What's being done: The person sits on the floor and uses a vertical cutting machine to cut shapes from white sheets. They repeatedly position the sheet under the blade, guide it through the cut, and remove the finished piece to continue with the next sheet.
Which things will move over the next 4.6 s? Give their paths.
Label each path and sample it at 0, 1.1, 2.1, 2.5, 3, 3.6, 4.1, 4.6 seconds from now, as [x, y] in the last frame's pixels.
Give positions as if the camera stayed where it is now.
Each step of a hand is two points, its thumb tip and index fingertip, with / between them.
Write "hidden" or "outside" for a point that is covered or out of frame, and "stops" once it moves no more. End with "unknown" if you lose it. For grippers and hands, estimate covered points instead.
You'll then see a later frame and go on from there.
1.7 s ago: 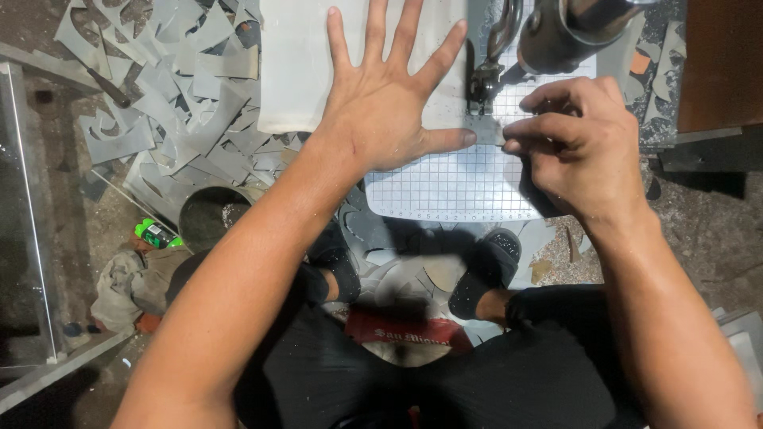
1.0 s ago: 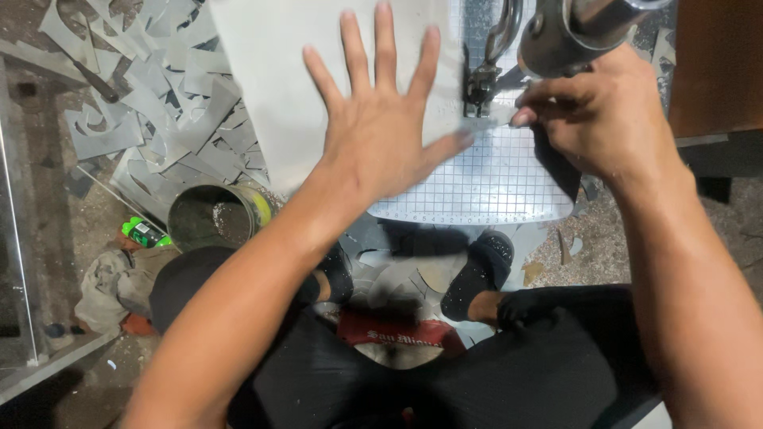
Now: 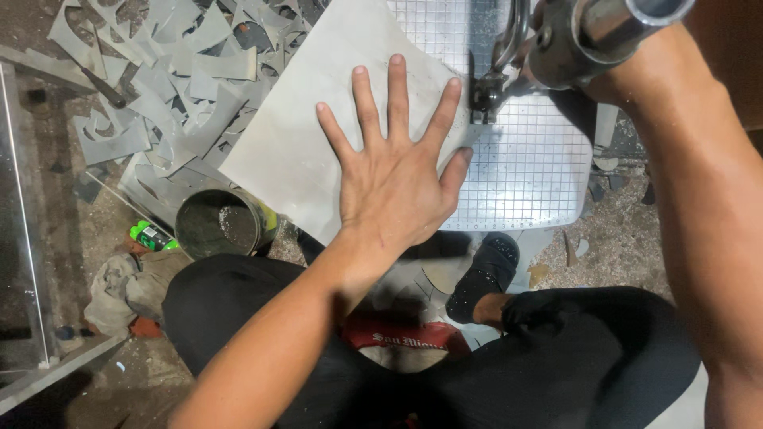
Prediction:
white sheet: [346, 125] [316, 102] [508, 250] [506, 244] [501, 229] [501, 223] [505, 202] [511, 190]
left hand: [463, 158]/[455, 84] [425, 89]/[416, 18] [463, 236]/[468, 174] [463, 223]/[466, 168] [447, 205]/[440, 197] [451, 189]/[444, 189] [456, 172]/[449, 172] [459, 161]/[453, 160]
right hand: [537, 55]/[541, 45] [594, 28]/[588, 13] [525, 196]/[526, 161] [527, 187]/[528, 155] [525, 172]/[528, 143] [529, 157]/[529, 128] [530, 134]/[530, 107] [534, 120]/[534, 103]

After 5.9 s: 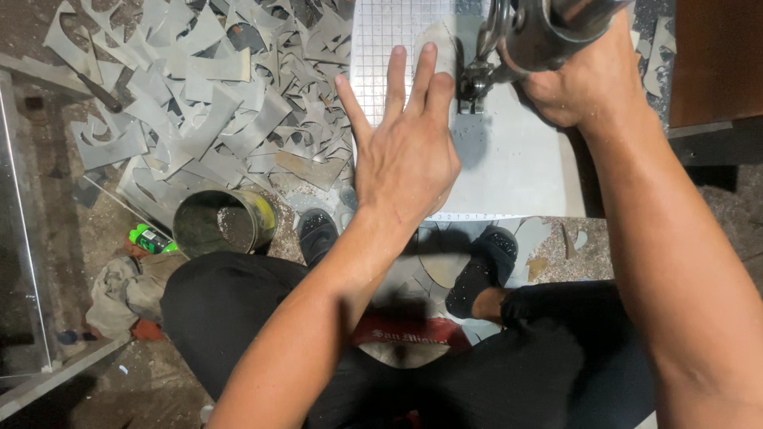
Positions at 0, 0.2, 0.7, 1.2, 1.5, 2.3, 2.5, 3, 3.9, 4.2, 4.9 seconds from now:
white sheet: [501, 129] [500, 125] [500, 103] [505, 93] [505, 83] [486, 57] [475, 53] [455, 40] [418, 38] [414, 31] [399, 30]
left hand: [430, 129]/[439, 85] [428, 128]/[437, 79] [428, 114]/[428, 59] [427, 108]/[431, 42] [430, 97]/[432, 37] [431, 57]/outside [428, 51]/outside [431, 42]/[406, 2] [441, 36]/outside [448, 53]/outside [415, 21]/outside
right hand: [526, 46]/[535, 48] [526, 37]/[534, 45] [517, 37]/[527, 16] [507, 86]/[505, 46] [511, 82]/[503, 47] [506, 34]/[508, 21] [501, 28]/[504, 14] [506, 6]/outside outside outside [527, 123]/[527, 111]

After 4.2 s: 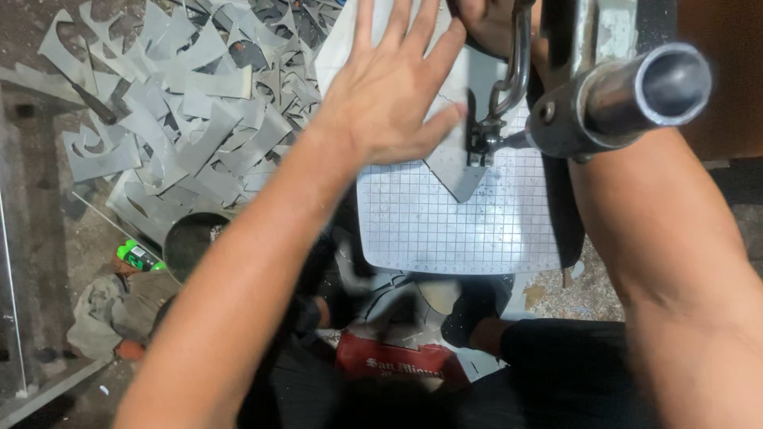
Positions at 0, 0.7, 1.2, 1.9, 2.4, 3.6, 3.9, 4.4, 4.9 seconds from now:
white sheet: [423, 69] [408, 70] [362, 109] [340, 150] [341, 133] [342, 121] [330, 92] [343, 206] [321, 199]
left hand: [460, 99]/[453, 19] [425, 62]/[415, 4] [421, 119]/[366, 65] [437, 212]/[456, 166] [441, 191]/[454, 143] [449, 176]/[458, 123] [446, 131]/[449, 73] [404, 240]/[402, 176] [390, 254]/[385, 180]
right hand: [523, 23]/[525, 19] [542, 181]/[541, 166] [493, 240]/[500, 194] [503, 212]/[505, 164] [500, 193]/[506, 144] [526, 196]/[537, 149] [511, 189]/[523, 148] [418, 363]/[426, 255] [393, 392]/[408, 293]

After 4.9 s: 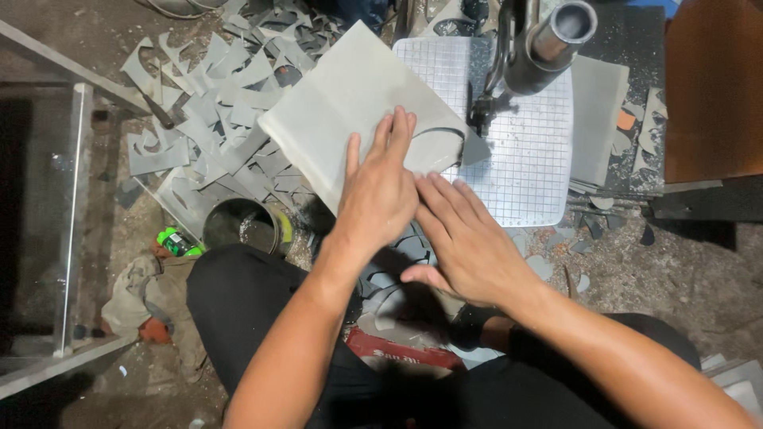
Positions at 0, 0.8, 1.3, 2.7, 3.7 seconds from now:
white sheet: [355, 125] [382, 216] [411, 247] [533, 100] [528, 91]
left hand: [404, 176]/[403, 112] [409, 213]/[432, 161] [417, 244]/[424, 187] [444, 106]/[429, 54] [447, 93]/[435, 40]
right hand: [402, 278]/[417, 198] [429, 289]/[427, 235] [450, 275]/[437, 232] [491, 129]/[496, 100] [499, 111]/[495, 86]

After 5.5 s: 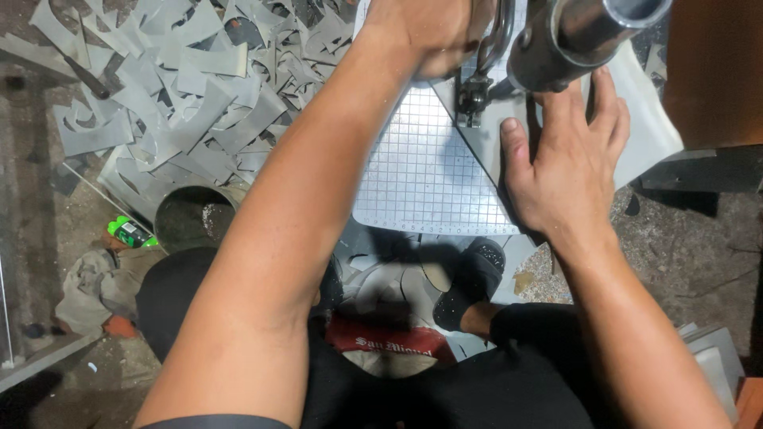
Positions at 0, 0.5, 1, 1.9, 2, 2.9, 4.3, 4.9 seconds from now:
white sheet: [566, 101] [567, 103] [590, 113] [447, 237] [449, 235] [453, 224] [466, 181] [467, 159]
right hand: [508, 124]/[539, 67] [508, 113]/[535, 65] [516, 114]/[543, 76] [481, 235]/[474, 195] [482, 234]/[475, 194] [496, 210]/[489, 177] [517, 141]/[509, 107] [517, 125]/[513, 89]

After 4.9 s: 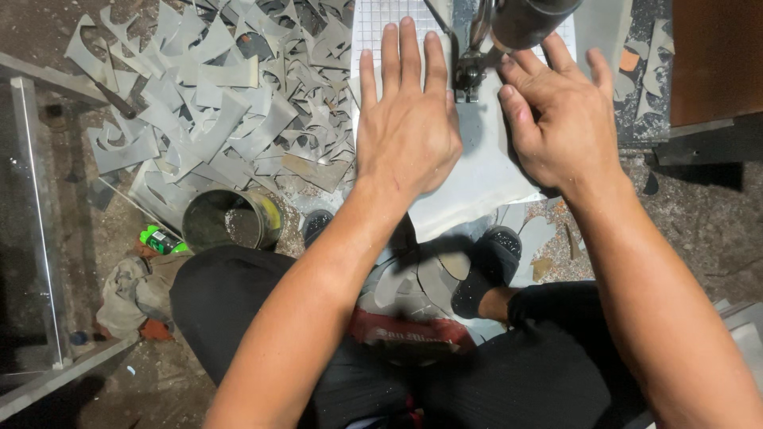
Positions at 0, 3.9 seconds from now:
white sheet: [461, 133] [473, 52]
left hand: [448, 99]/[427, 34] [421, 4]/outside
right hand: [507, 95]/[501, 61] [514, 55]/[490, 36]

